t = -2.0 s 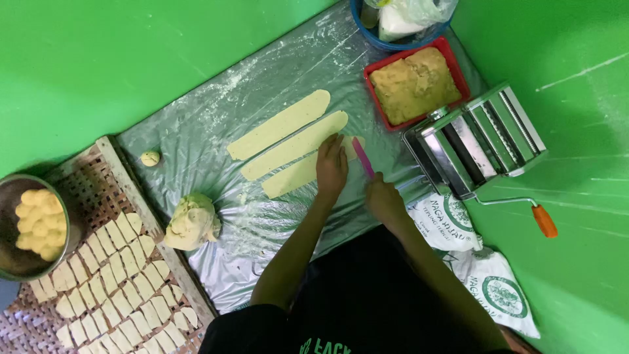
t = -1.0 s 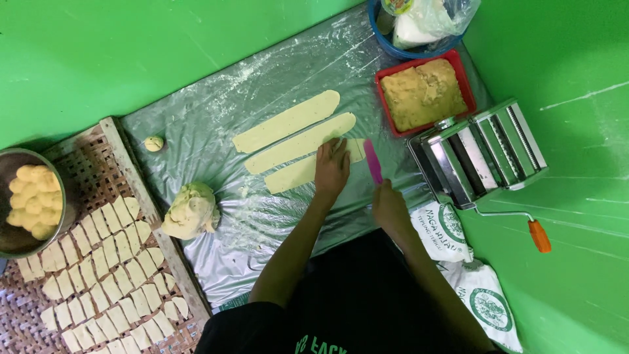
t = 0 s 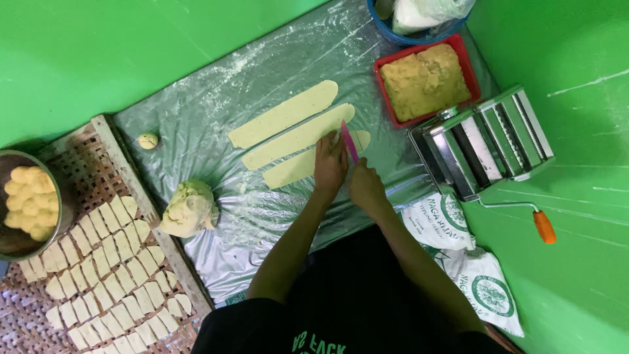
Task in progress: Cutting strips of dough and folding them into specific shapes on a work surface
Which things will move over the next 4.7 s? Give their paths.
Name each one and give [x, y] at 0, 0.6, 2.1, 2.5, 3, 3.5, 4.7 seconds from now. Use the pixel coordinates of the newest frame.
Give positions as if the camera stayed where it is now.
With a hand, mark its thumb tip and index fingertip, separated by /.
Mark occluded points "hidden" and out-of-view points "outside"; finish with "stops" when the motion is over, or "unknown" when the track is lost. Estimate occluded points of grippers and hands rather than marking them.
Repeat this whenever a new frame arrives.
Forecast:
purple plastic knife: [354, 155] [356, 163] [373, 178] [356, 168] [349, 170] [347, 166] [348, 163]
left hand: [344, 146]/[344, 137] [344, 146]/[344, 137] [347, 153]/[341, 141] [342, 155]/[338, 141] [337, 156]/[334, 142] [343, 156]/[338, 140] [335, 163]/[327, 150]
right hand: [356, 177]/[360, 171] [359, 181]/[361, 178] [378, 197]/[381, 188] [361, 181]/[360, 182] [353, 190]/[355, 182] [350, 185]/[356, 176] [348, 181]/[353, 177]

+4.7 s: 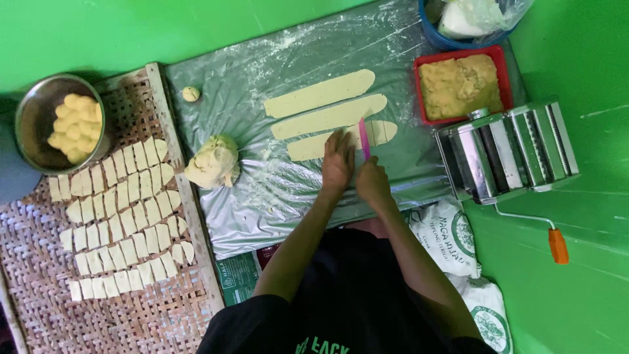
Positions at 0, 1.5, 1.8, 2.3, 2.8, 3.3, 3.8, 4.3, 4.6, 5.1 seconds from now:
purple plastic knife: [367, 152] [374, 174] [359, 157] [356, 155] [355, 156] [353, 152] [358, 161] [359, 162] [355, 152] [364, 171]
left hand: [354, 148]/[350, 135] [352, 147]/[349, 136] [352, 145]/[348, 131] [350, 143]/[348, 131] [355, 143]/[352, 130] [354, 143]/[351, 130] [346, 145]/[345, 135] [347, 150]/[338, 136] [346, 149]/[337, 136] [340, 149]/[338, 137]
right hand: [363, 169]/[369, 168] [374, 188]/[377, 188] [359, 175]/[362, 172] [354, 174]/[359, 169] [353, 175]/[362, 164] [349, 170]/[360, 159] [355, 180]/[364, 170] [356, 183]/[364, 176] [352, 170]/[360, 165] [362, 187]/[364, 187]

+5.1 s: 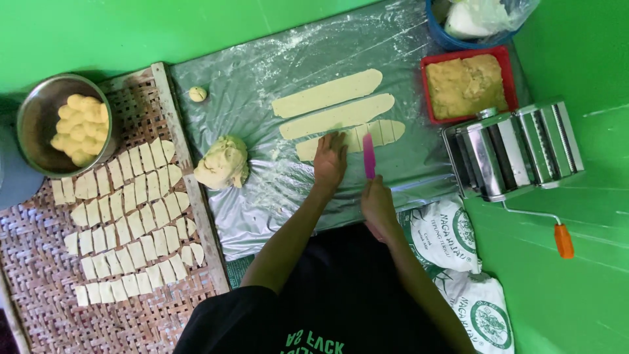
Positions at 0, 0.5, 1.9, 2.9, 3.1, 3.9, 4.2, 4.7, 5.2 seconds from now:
purple plastic knife: [371, 169] [350, 160] [349, 163] [356, 181] [357, 181] [340, 168] [338, 159] [340, 168] [344, 178]
left hand: [346, 148]/[343, 135] [341, 149]/[338, 137] [343, 150]/[341, 136] [335, 155]/[331, 142] [334, 155]/[331, 141] [332, 153]/[332, 143] [332, 153]/[332, 144] [332, 156]/[332, 146] [325, 153]/[326, 143]
right hand: [369, 185]/[370, 185] [351, 172]/[351, 175] [347, 179]/[354, 177] [355, 197]/[362, 193] [357, 194]/[360, 196] [339, 184]/[344, 181] [335, 176]/[345, 170] [335, 184]/[345, 180] [340, 198]/[349, 193]

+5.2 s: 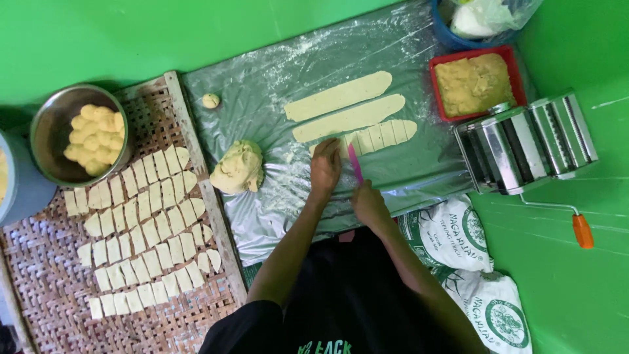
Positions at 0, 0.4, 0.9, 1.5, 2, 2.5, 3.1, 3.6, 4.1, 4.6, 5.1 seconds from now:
purple plastic knife: [359, 176] [358, 179] [346, 166] [343, 167] [343, 164] [344, 166] [342, 158] [355, 180] [334, 172] stops
left hand: [338, 152]/[340, 142] [337, 156]/[334, 143] [337, 156]/[334, 145] [335, 154]/[335, 144] [338, 154]/[338, 145] [323, 156]/[326, 147] [330, 157]/[325, 147] [321, 155]/[319, 145] [325, 154]/[324, 148] stops
right hand: [356, 196]/[364, 191] [357, 197]/[361, 194] [343, 180]/[346, 183] [342, 186]/[347, 182] [336, 185]/[346, 177] [340, 182]/[347, 179] [338, 174]/[347, 169] [353, 198]/[360, 195] [335, 188]/[337, 188] [333, 187]/[338, 186] [331, 182]/[342, 180]

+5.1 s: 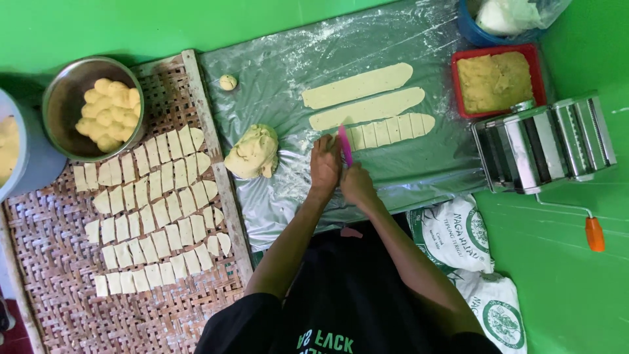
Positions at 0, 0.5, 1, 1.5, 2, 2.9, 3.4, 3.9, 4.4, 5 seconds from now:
purple plastic knife: [349, 159] [346, 150] [350, 157] [354, 166] [357, 174] [375, 163] [368, 181] stops
small stack of cut dough pieces: hidden hidden hidden hidden hidden hidden [329, 143] [331, 143] [344, 153] [334, 149]
left hand: [342, 147]/[342, 139] [343, 147]/[342, 138] [343, 147]/[341, 139] [336, 147]/[338, 133] [331, 149]/[326, 136] [326, 142]/[325, 140] [330, 146]/[325, 134] [332, 142]/[334, 136] [342, 150]/[340, 141] [330, 140]/[328, 140]
right hand: [344, 171]/[354, 171] [342, 165]/[353, 163] [344, 172]/[353, 171] [350, 182]/[357, 181] [355, 187]/[359, 189] [371, 177]/[375, 181] [375, 196]/[378, 186] [382, 191]/[376, 179] [346, 168]/[346, 162] [354, 159]/[353, 152]

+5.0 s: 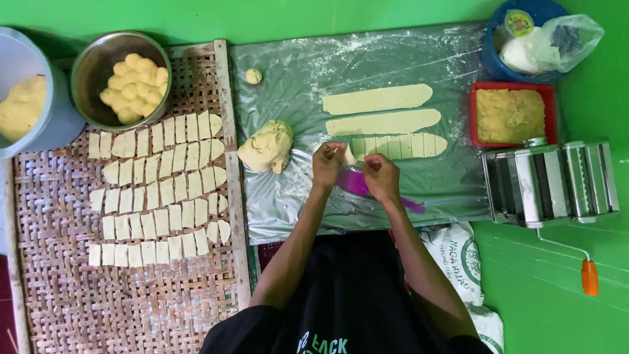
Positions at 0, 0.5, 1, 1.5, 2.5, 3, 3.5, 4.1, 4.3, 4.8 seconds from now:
small stack of cut dough pieces: [347, 155] [340, 157] [347, 162] [366, 169] [360, 174] [351, 179] [302, 210] [220, 288] [210, 301] [217, 295]
single rectangular dough piece: hidden hidden hidden [371, 145] [373, 141] [372, 136] [337, 160] [243, 255] [240, 255] [236, 260]
left hand: [344, 146]/[342, 145] [347, 156]/[339, 145] [344, 161]/[348, 153] [365, 155]/[370, 173] [355, 166]/[366, 169] [341, 176]/[355, 178] [294, 205]/[311, 205] [206, 291]/[222, 280] [195, 302]/[209, 288] [204, 299]/[214, 285]
right hand: [364, 167]/[365, 161] [359, 163]/[359, 156] [371, 148]/[371, 147] [367, 173]/[368, 169] [373, 140]/[373, 131] [375, 130]/[376, 125] [344, 156]/[335, 148] [243, 249]/[238, 247] [239, 247]/[239, 245] [240, 247]/[234, 244]

